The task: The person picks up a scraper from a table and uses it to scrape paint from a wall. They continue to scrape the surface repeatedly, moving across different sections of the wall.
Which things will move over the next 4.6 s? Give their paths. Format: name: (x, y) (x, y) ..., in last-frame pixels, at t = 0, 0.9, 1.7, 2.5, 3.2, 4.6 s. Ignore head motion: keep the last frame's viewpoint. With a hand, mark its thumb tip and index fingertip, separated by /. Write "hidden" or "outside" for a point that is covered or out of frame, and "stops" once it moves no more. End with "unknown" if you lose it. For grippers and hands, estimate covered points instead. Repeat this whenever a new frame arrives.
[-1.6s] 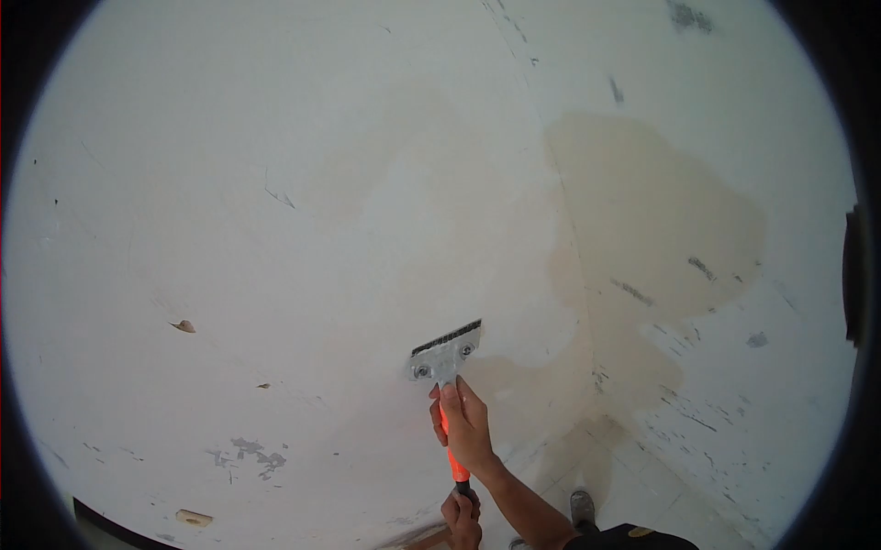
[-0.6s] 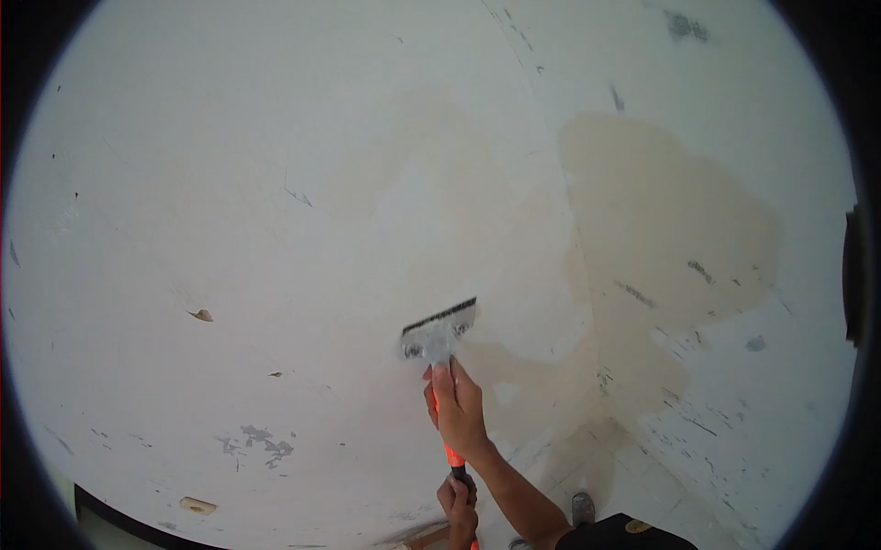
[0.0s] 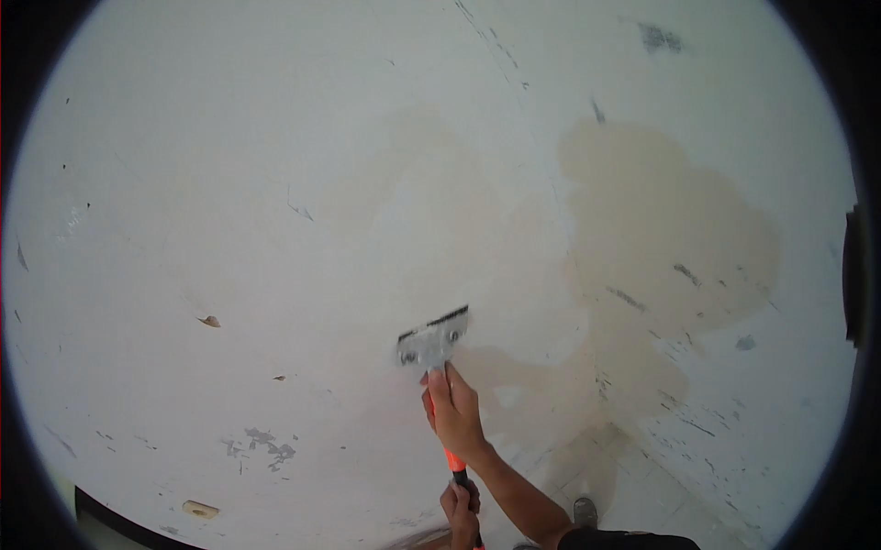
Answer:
orange-handled metal scraper: (442, 397) (468, 385) (468, 376) (461, 362) (540, 467) (445, 489)
left hand: (454, 484)/(474, 490) (468, 474)/(483, 482) (473, 467)/(493, 475) (472, 461)/(493, 468) (486, 529)/(476, 529) (434, 504)/(455, 496)
right hand: (438, 371)/(426, 387) (468, 353)/(452, 371) (465, 340)/(450, 360) (452, 325)/(437, 345) (562, 454)/(561, 440) (464, 510)/(461, 504)

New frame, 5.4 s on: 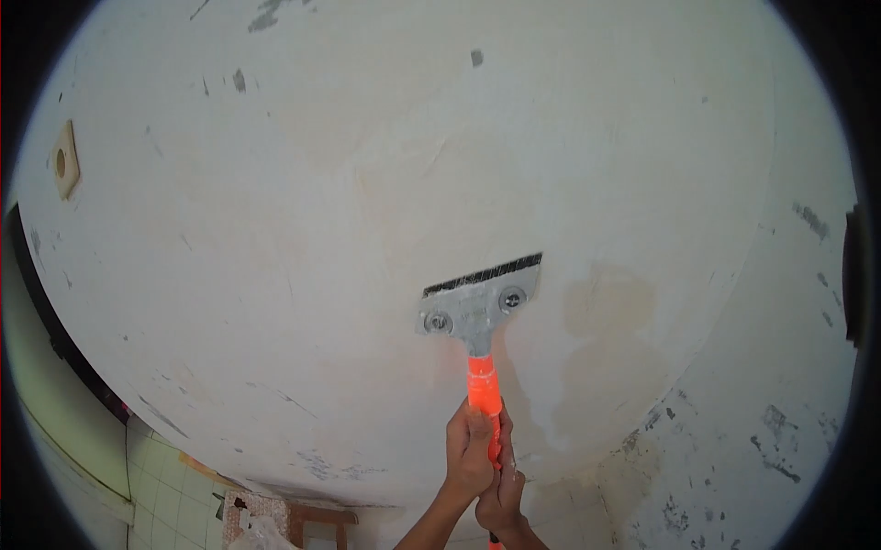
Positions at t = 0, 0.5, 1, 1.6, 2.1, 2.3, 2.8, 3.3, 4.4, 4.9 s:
orange-handled metal scraper: (483, 382) (485, 378) (495, 397) (495, 375) (494, 389) (500, 389) (491, 377) (489, 390) (498, 384) (503, 383)
left hand: (474, 406)/(503, 417) (469, 414)/(500, 427) (479, 413)/(507, 428) (493, 392)/(523, 398) (496, 405)/(521, 413) (505, 403)/(524, 412) (500, 397)/(515, 403) (490, 406)/(509, 407) (493, 399)/(513, 403) (500, 396)/(515, 402)
right hand: (488, 464)/(484, 452) (484, 468)/(482, 448) (490, 470)/(513, 428) (512, 451)/(501, 432) (498, 465)/(512, 424) (516, 462)/(508, 444) (509, 458)/(506, 427) (500, 460)/(497, 440) (507, 458)/(499, 429) (511, 450)/(514, 412)

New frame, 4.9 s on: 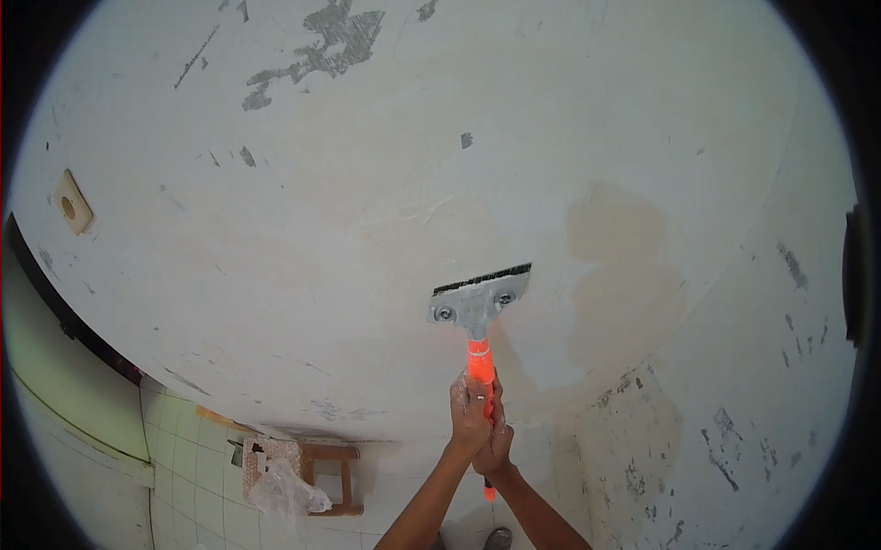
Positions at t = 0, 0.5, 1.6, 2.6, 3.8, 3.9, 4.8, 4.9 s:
orange-handled metal scraper: (480, 360) (480, 349) (484, 349) (517, 348) (528, 347) (522, 340) (517, 339) (522, 351)
left hand: (475, 376)/(489, 376) (453, 420)/(459, 412) (510, 485)/(508, 479) (539, 452)/(542, 444) (540, 365)/(552, 365) (536, 357)/(546, 356) (532, 361)/(540, 360) (535, 368)/(544, 369)
right hand: (484, 412)/(489, 381) (488, 411)/(477, 400) (496, 415)/(491, 406) (543, 406)/(541, 392) (552, 404)/(557, 369) (553, 398)/(554, 361) (541, 401)/(546, 361) (542, 407)/(548, 369)

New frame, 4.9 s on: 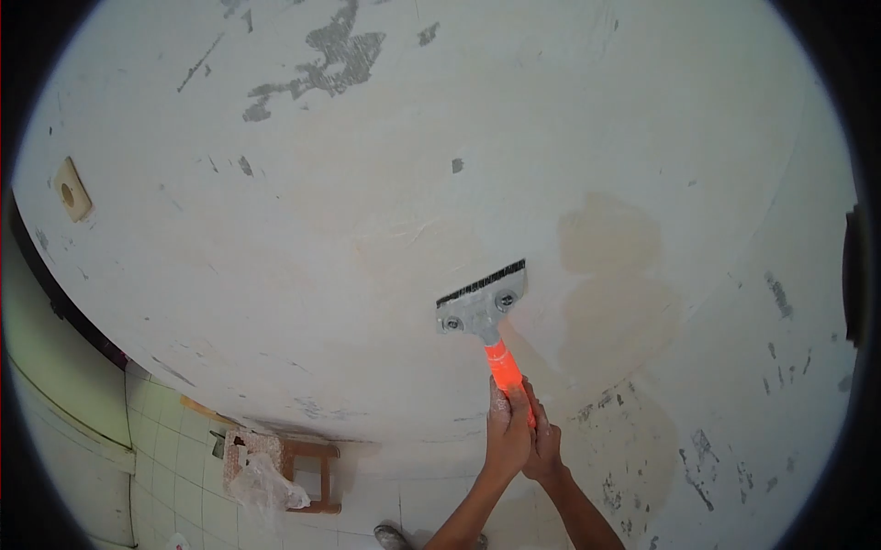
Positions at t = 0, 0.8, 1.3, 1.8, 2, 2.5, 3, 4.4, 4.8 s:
orange-handled metal scraper: (502, 364) (483, 355) (489, 368) (487, 360) (484, 349) (480, 350) (445, 374) (378, 383) (390, 379)
left hand: (513, 383)/(523, 384) (495, 376)/(504, 377) (498, 386)/(505, 385) (499, 382)/(507, 378) (497, 370)/(504, 366) (492, 372)/(503, 375) (452, 392)/(460, 389) (383, 399)/(384, 402) (396, 394)/(393, 395)
right hand: (519, 420)/(527, 383) (506, 414)/(506, 380) (509, 422)/(512, 385) (495, 425)/(511, 381) (507, 411)/(509, 376) (497, 415)/(508, 374) (457, 428)/(471, 392) (355, 434)/(372, 412) (358, 437)/(372, 417)

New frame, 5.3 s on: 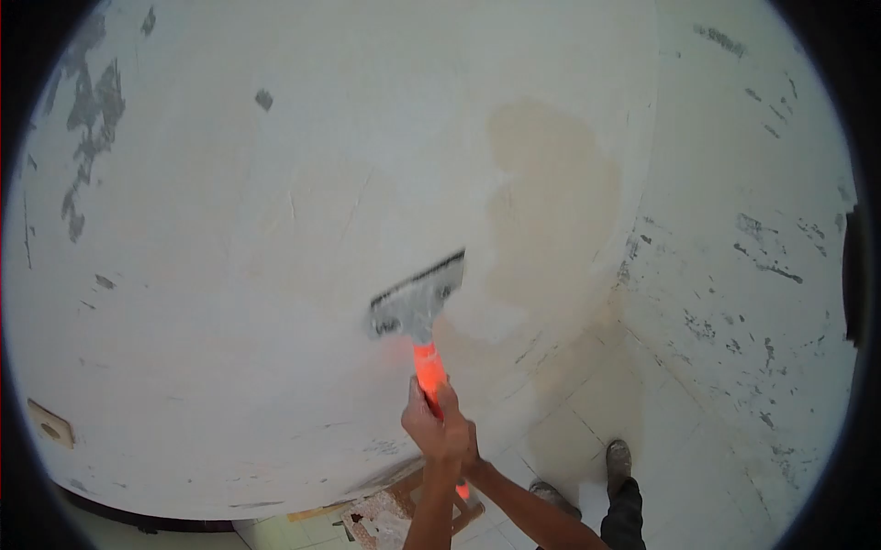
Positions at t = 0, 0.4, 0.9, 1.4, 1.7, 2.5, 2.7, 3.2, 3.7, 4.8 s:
orange-handled metal scraper: (429, 367) (429, 357) (420, 365) (413, 386) (389, 367) (373, 371) (377, 390) (378, 404) (361, 388) (346, 394)
left hand: (441, 382)/(443, 382) (449, 376)/(450, 375) (442, 377)/(450, 379) (427, 399)/(436, 396) (400, 385)/(410, 388) (386, 401)/(390, 402) (389, 410)/(393, 410) (389, 422)/(393, 422) (372, 411)/(375, 412) (352, 420)/(358, 424)
right hand: (440, 445)/(439, 411) (446, 426)/(440, 392) (453, 421)/(448, 381) (445, 436)/(440, 397) (414, 433)/(413, 389) (392, 452)/(391, 411) (391, 462)/(395, 436) (394, 470)/(399, 428) (374, 465)/(378, 424) (356, 471)/(360, 433)

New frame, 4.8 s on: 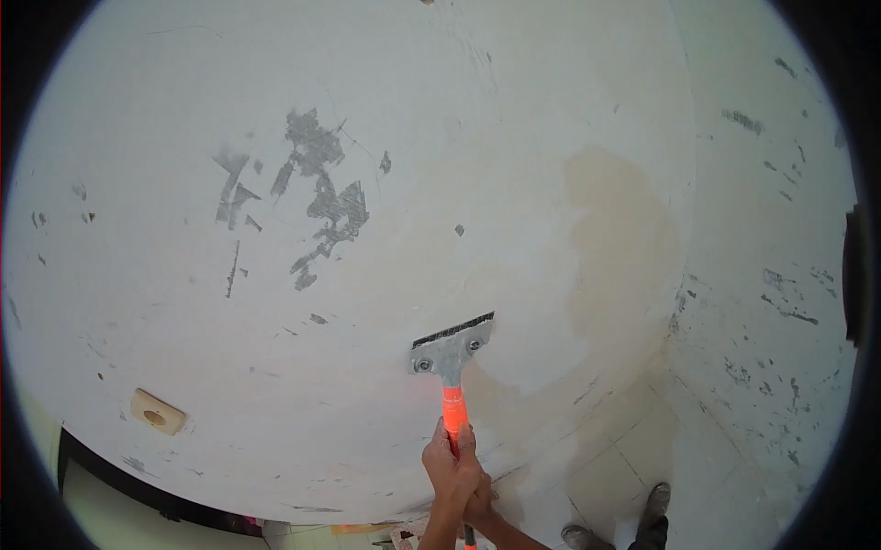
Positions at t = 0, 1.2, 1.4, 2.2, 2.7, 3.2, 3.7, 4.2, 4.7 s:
orange-handled metal scraper: (456, 408) (450, 388) (447, 391) (447, 399) (447, 410) (446, 392) (453, 390) (459, 401) (457, 407)
left hand: (465, 423)/(465, 428) (463, 408)/(464, 419) (461, 409)/(464, 420) (462, 412)/(466, 422) (464, 418)/(466, 428) (464, 403)/(465, 414) (469, 403)/(466, 406) (478, 411)/(479, 422) (474, 417)/(476, 427)
right hand: (451, 468)/(457, 440) (451, 458)/(457, 427) (449, 461)/(454, 430) (449, 462)/(458, 429) (446, 468)/(456, 433) (447, 455)/(456, 422) (451, 457)/(461, 422) (465, 460)/(471, 428) (459, 460)/(466, 428)

